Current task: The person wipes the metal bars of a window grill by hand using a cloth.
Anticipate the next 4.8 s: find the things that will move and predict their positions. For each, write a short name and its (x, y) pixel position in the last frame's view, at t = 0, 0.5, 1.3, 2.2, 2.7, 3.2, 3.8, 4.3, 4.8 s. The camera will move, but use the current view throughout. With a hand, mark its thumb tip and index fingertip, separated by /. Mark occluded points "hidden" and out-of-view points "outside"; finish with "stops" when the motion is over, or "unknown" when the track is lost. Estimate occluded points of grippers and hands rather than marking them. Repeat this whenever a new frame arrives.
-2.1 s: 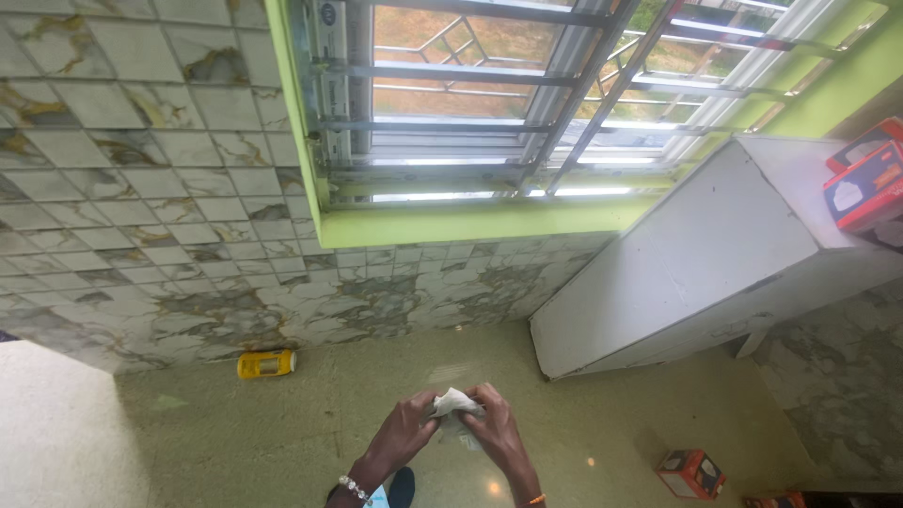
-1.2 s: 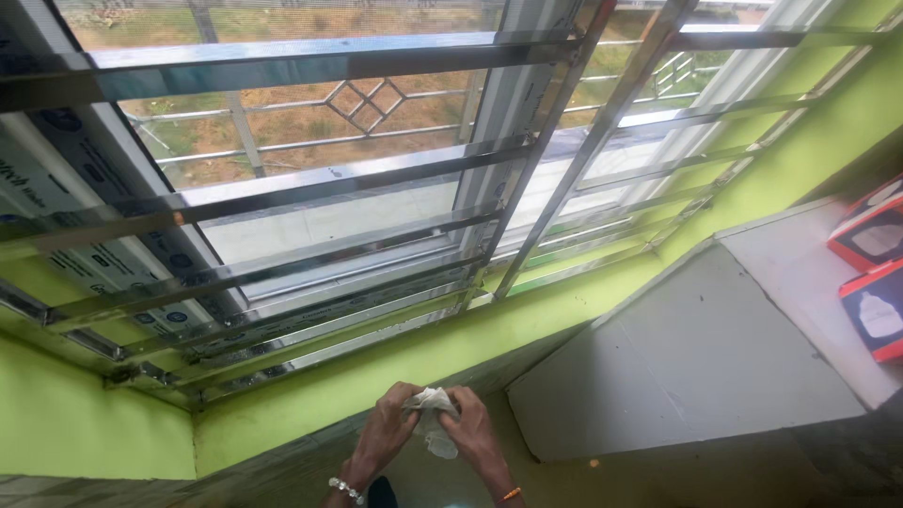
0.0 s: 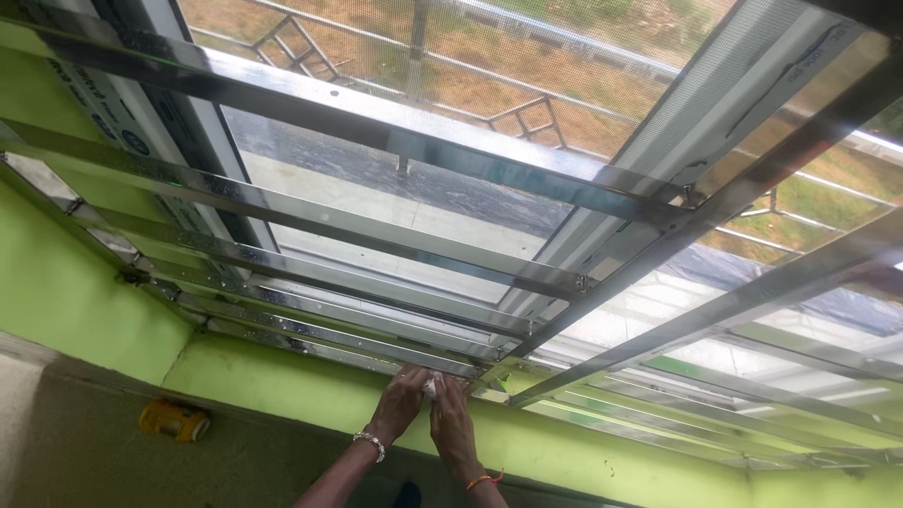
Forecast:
small white cloth: (430, 384) (426, 383) (287, 328) hidden hidden (397, 362) (311, 335) (237, 311) (413, 384)
left hand: (420, 384)/(426, 380) (426, 397)/(429, 382) (280, 333)/(282, 327) (268, 341)/(279, 327) (402, 381)/(411, 372) (383, 367)/(397, 355) (203, 306)/(199, 292) (229, 328)/(237, 308) (406, 388)/(413, 381)
right hand: (435, 403)/(437, 376) (429, 396)/(433, 381) (287, 343)/(294, 327) (292, 347)/(285, 325) (420, 395)/(420, 366) (393, 383)/(403, 356) (214, 329)/(211, 299) (252, 330)/(240, 309) (420, 399)/(415, 375)

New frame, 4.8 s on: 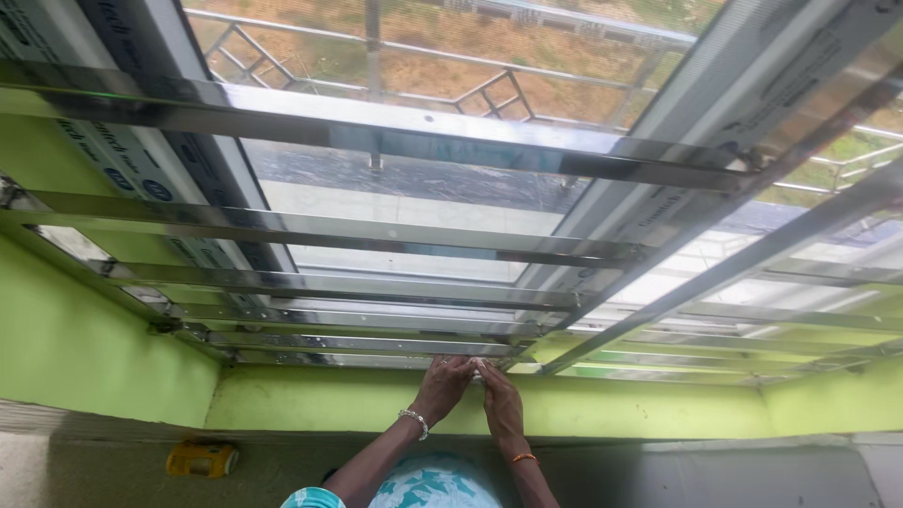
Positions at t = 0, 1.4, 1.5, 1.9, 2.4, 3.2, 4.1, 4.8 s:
small white cloth: (477, 370) (361, 329) (305, 327) (167, 327) (312, 319) (511, 327) (156, 295) (481, 320)
left hand: (471, 375)/(476, 367) (347, 361)/(352, 342) (295, 360)/(297, 339) (162, 363)/(153, 332) (309, 342)/(313, 324) (502, 347)/(505, 332) (162, 332)/(146, 301) (472, 341)/(479, 323)
right hand: (487, 382)/(477, 361) (372, 367)/(354, 342) (320, 361)/(295, 338) (199, 351)/(166, 329) (328, 347)/(309, 326) (524, 355)/(514, 326) (186, 330)/(150, 297) (492, 345)/(484, 317)

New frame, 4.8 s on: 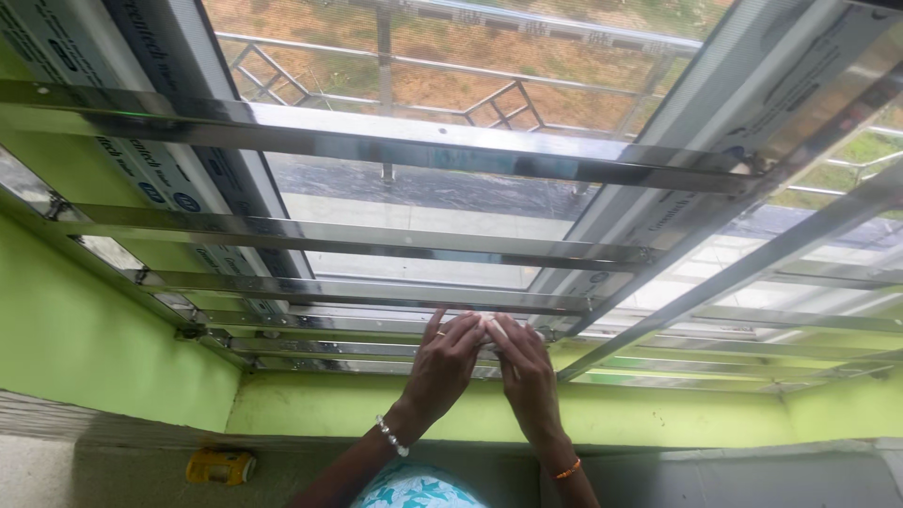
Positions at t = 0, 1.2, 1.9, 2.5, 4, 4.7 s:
small white cloth: (487, 325) (524, 299) (169, 293) (359, 279) (179, 253) (391, 274)
left hand: (478, 345)/(484, 327) (506, 326)/(513, 305) (187, 331)/(147, 303) (360, 321)/(355, 295) (179, 302)/(159, 272) (391, 318)/(385, 299)
right hand: (497, 349)/(489, 321) (527, 338)/(525, 302) (188, 340)/(158, 291) (382, 312)/(359, 287) (211, 304)/(166, 260) (411, 310)/(390, 287)

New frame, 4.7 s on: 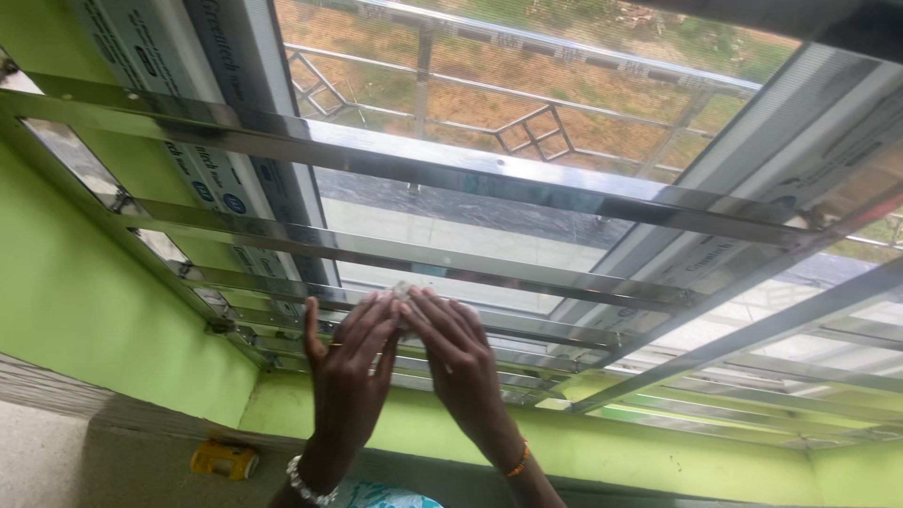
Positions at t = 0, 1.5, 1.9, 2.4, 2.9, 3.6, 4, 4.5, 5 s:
small white cloth: (404, 294) (560, 270) (270, 239) (175, 223) (413, 254) (623, 280) (489, 281) (184, 229) (315, 270)
left hand: (398, 337)/(394, 318) (523, 320)/(546, 288) (266, 272)/(251, 250) (197, 268)/(138, 236) (410, 277)/(403, 254) (623, 313)/(627, 280) (480, 297)/(484, 276) (194, 258)/(172, 247) (309, 301)/(307, 292)
right hand: (418, 333)/(401, 307) (568, 316)/(566, 279) (292, 292)/(263, 234) (173, 287)/(147, 215) (442, 286)/(416, 249) (629, 317)/(629, 274) (502, 310)/(493, 274) (222, 280)/(163, 231) (337, 309)/(304, 284)

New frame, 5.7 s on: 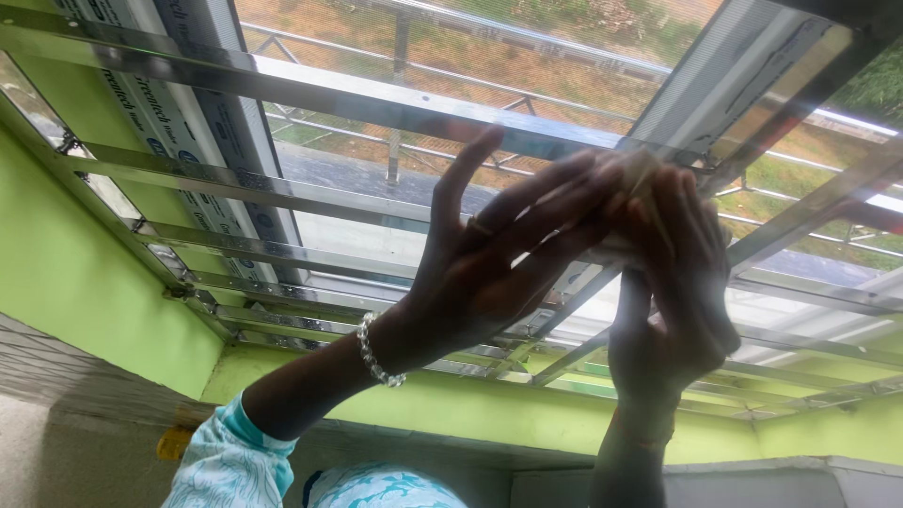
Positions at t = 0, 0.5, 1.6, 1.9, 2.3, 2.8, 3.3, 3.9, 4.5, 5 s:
small white cloth: (635, 190) (629, 167) (67, 56) (118, 81) (558, 139) (686, 163) (303, 113) (6, 56) (412, 116) (715, 134)
left hand: (573, 238)/(606, 226) (589, 176)/(625, 148) outside (111, 104)/(108, 76) (530, 164)/(550, 152) (655, 179)/(680, 151) (283, 131)/(290, 110) outside (401, 161)/(402, 134) (668, 200)/(709, 188)
right hand: (632, 238)/(629, 212) (636, 187)/(642, 133) outside (174, 115)/(117, 32) (565, 177)/(563, 122) (682, 194)/(698, 140) (333, 136)/(298, 70) outside (409, 168)/(391, 113) (711, 188)/(717, 145)

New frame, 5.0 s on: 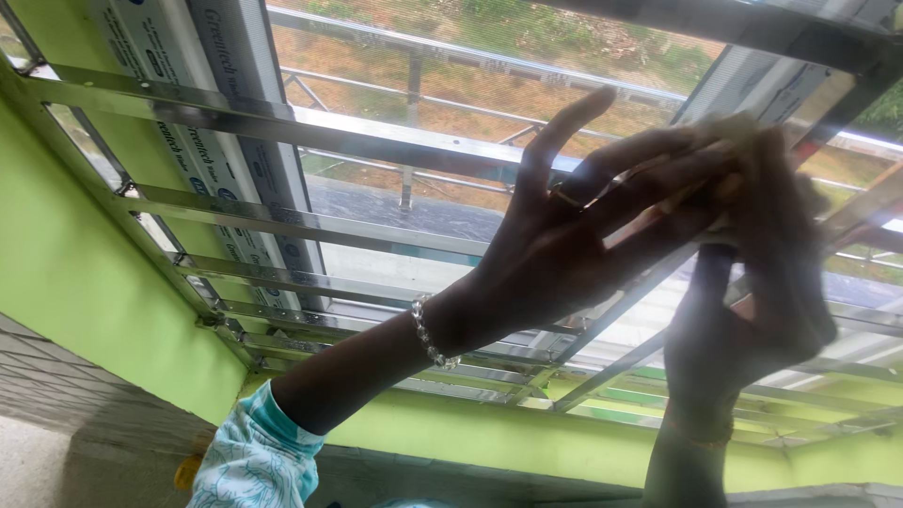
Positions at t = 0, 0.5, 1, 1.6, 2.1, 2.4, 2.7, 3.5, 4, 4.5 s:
small white cloth: (731, 155) (765, 87) outside outside outside outside outside outside (428, 29) (769, 104)
left hand: (690, 219)/(730, 205) (719, 84)/(775, 32) (258, 2)/outside (58, 45)/outside (521, 45)/(540, 8) (744, 56)/(770, 6) (643, 38)/(669, 2) (9, 77)/outside (294, 24)/outside (709, 106)/(729, 74)
right hand: (732, 206)/(734, 166) (766, 110)/(769, 82) (286, 42)/outside outside (610, 96)/(604, 47) (760, 158)/(760, 93) (580, 152)/(588, 91) outside (386, 46)/(348, 3) (767, 141)/(772, 100)

